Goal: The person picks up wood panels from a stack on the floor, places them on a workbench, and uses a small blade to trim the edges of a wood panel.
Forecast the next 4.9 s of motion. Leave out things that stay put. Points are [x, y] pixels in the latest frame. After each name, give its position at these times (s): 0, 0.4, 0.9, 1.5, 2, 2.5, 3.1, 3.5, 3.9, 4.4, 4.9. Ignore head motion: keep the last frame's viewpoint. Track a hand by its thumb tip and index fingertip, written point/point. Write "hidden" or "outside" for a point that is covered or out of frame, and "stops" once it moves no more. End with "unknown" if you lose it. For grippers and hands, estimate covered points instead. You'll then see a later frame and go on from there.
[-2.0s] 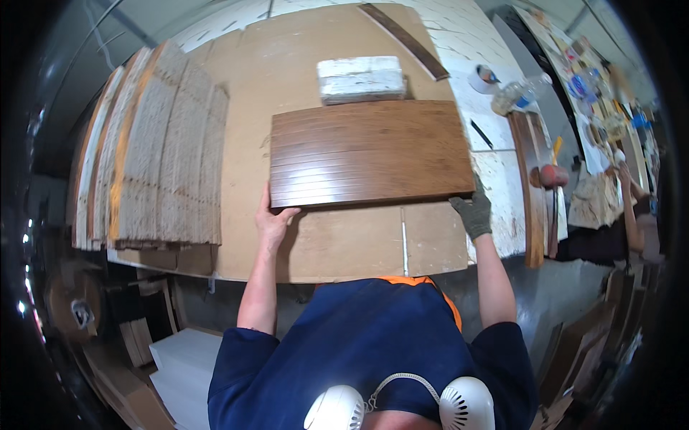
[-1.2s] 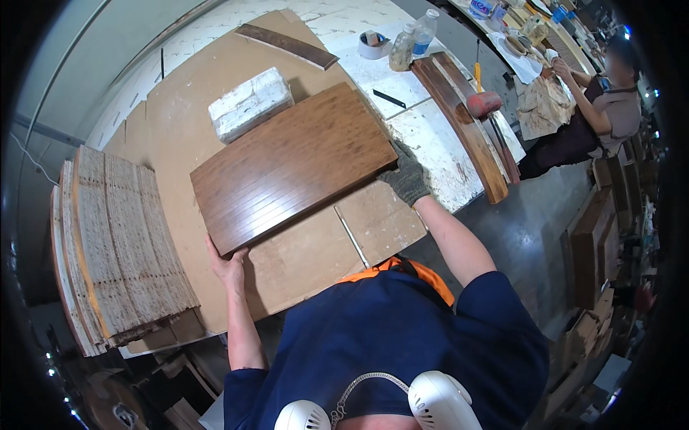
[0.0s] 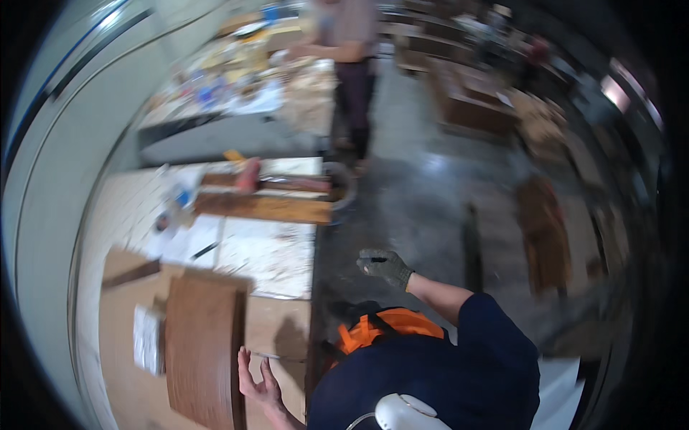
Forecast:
bunch of narrow brown planks: hidden hidden [532, 264] [532, 264] [532, 264] [532, 264] [528, 268] [529, 268] [527, 269] [527, 269] [501, 270]
left hand: [263, 361]/[239, 351] [330, 354]/[322, 340] [466, 336]/[473, 322] [522, 299]/[524, 289] [529, 284]/[532, 274] [478, 325]/[468, 311] [481, 331]/[473, 319] stops
right hand: [364, 267]/[360, 254] [463, 354]/[467, 355] [467, 388]/[468, 387] [499, 380]/[498, 382] [529, 356]/[526, 360] [527, 310]/[534, 307] [518, 304]/[524, 299] [520, 301]/[530, 296] [520, 300]/[530, 293] [520, 300]/[529, 294] [504, 308]/[506, 305]

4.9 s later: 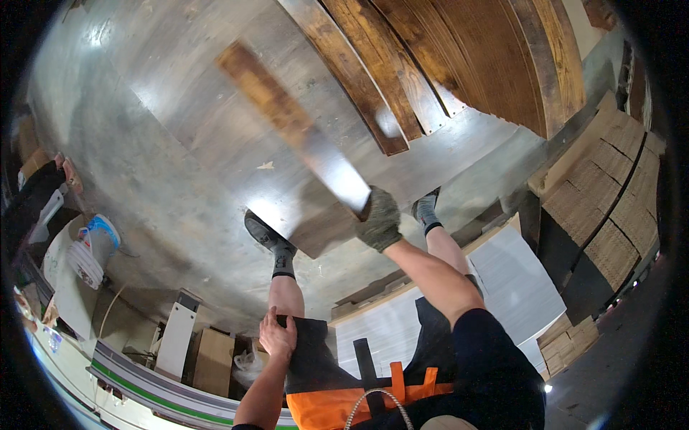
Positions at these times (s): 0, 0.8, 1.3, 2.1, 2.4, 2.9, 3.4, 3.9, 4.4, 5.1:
bunch of narrow brown planks: [293, 124] [262, 158] stops
bunch of narrow brown planks: [353, 70] [346, 53] [366, 37] [366, 33] [364, 71] [247, 143] [245, 142] [254, 158] stops
narrow brown wood plank: hidden hidden hidden hidden [408, 49] [408, 49] [408, 49] [411, 49] [381, 54] [237, 168]
right hand: [354, 211]/[365, 190] [359, 107]/[381, 74] [380, 92]/[408, 61] [396, 93]/[420, 58] [393, 137]/[416, 109] [304, 201]/[314, 168] [284, 193]/[318, 152] [422, 93]/[442, 100] [392, 131]/[407, 103] [309, 220]/[323, 180]

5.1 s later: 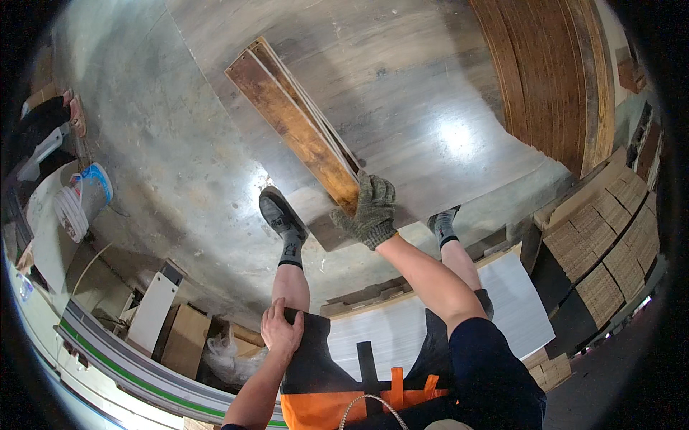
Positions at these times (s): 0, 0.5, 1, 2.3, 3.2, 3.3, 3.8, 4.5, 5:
bunch of narrow brown planks: [301, 131] [311, 133] [334, 158] [154, 413] [149, 389] stops
bunch of narrow brown planks: [296, 129] [304, 136] [326, 163] [154, 411] [151, 389] stops
narrow brown wood plank: [291, 134] [299, 141] [317, 169] [153, 421] [152, 393] stops
left hand: [299, 313]/[281, 298] [323, 180]/[337, 172] [336, 194]/[354, 185] [162, 425]/[153, 404] [169, 399]/[157, 394] [167, 395]/[155, 390] [175, 396]/[160, 392] [177, 397]/[162, 396] [186, 404]/[193, 412]
right hand: [340, 210]/[364, 171] [332, 185]/[345, 150] [355, 227]/[372, 176] [143, 385]/[115, 362] [156, 381]/[157, 379] [152, 384]/[155, 382] [135, 378]/[133, 381] [134, 380]/[132, 381] [126, 371]/[108, 372]

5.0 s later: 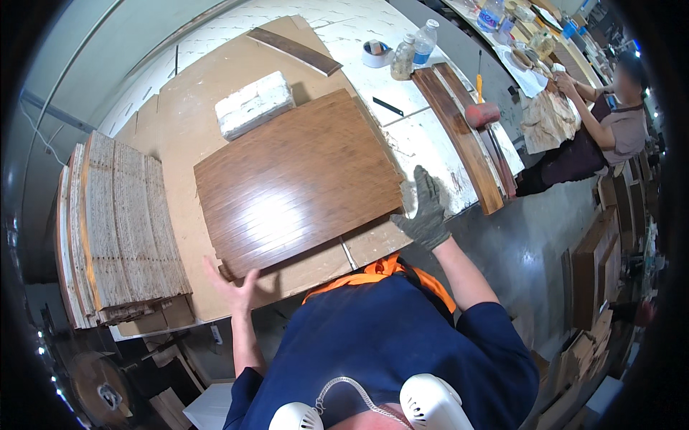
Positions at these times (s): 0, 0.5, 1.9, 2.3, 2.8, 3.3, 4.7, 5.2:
wide brown slatted wood panel: [291, 167] [291, 167] [298, 178] [299, 179] [302, 180] [301, 180] [308, 176] [307, 175]
left hand: [256, 270]/[207, 256] [184, 280]/[194, 261] [197, 260]/[215, 240] [200, 257]/[210, 243] [251, 280]/[220, 252] [249, 278]/[217, 252] [277, 266]/[250, 224] [283, 267]/[250, 223]
right hand: [395, 216]/[419, 171] [392, 213]/[407, 166] [392, 217]/[396, 165] [392, 215]/[395, 162] [396, 219]/[400, 172] [396, 216]/[402, 171] [394, 222]/[413, 177] [382, 205]/[399, 168]

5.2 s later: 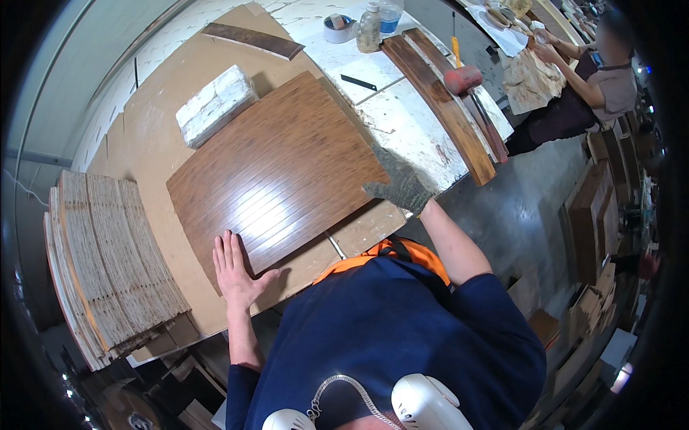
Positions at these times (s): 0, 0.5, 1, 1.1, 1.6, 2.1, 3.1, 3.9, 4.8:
left hand: [272, 271]/[230, 234] [219, 277]/[184, 269] [219, 266]/[207, 253] [218, 266]/[207, 252] [218, 266]/[206, 254] [208, 269]/[197, 255] [242, 289]/[210, 273] [241, 287]/[207, 278] [252, 283]/[220, 272]
right hand: [363, 191]/[375, 147] [375, 182]/[376, 145] [378, 176]/[378, 141] [378, 175]/[378, 141] [375, 178]/[374, 144] [370, 194]/[379, 149] [376, 203]/[379, 158] [384, 199]/[384, 165] [391, 193]/[393, 156]

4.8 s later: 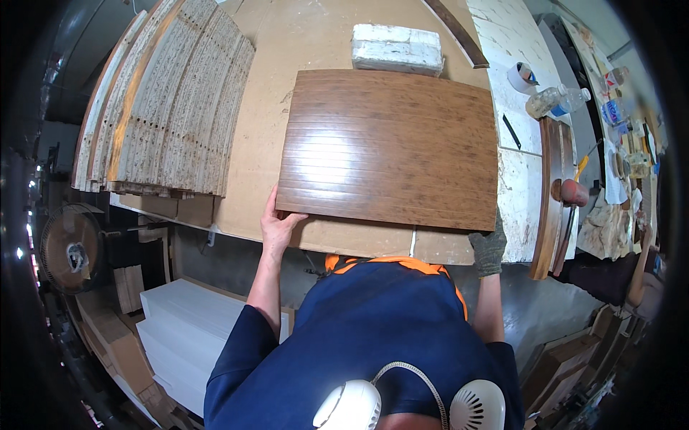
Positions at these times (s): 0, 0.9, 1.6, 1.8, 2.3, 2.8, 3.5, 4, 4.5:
left hand: [306, 216]/[281, 184] [305, 216]/[283, 183] [295, 216]/[274, 185] [294, 215]/[274, 182] [297, 213]/[266, 178] [357, 236]/[377, 185] [374, 223]/[396, 180] [372, 220]/[392, 177] [372, 219]/[389, 175]
right hand: [470, 232]/[492, 207] [469, 231]/[490, 206] [468, 228]/[481, 212] [505, 233]/[512, 216] [594, 266]/[618, 242] [463, 229]/[497, 196] [458, 223]/[485, 193] [531, 314]/[532, 315] [451, 249]/[462, 258]

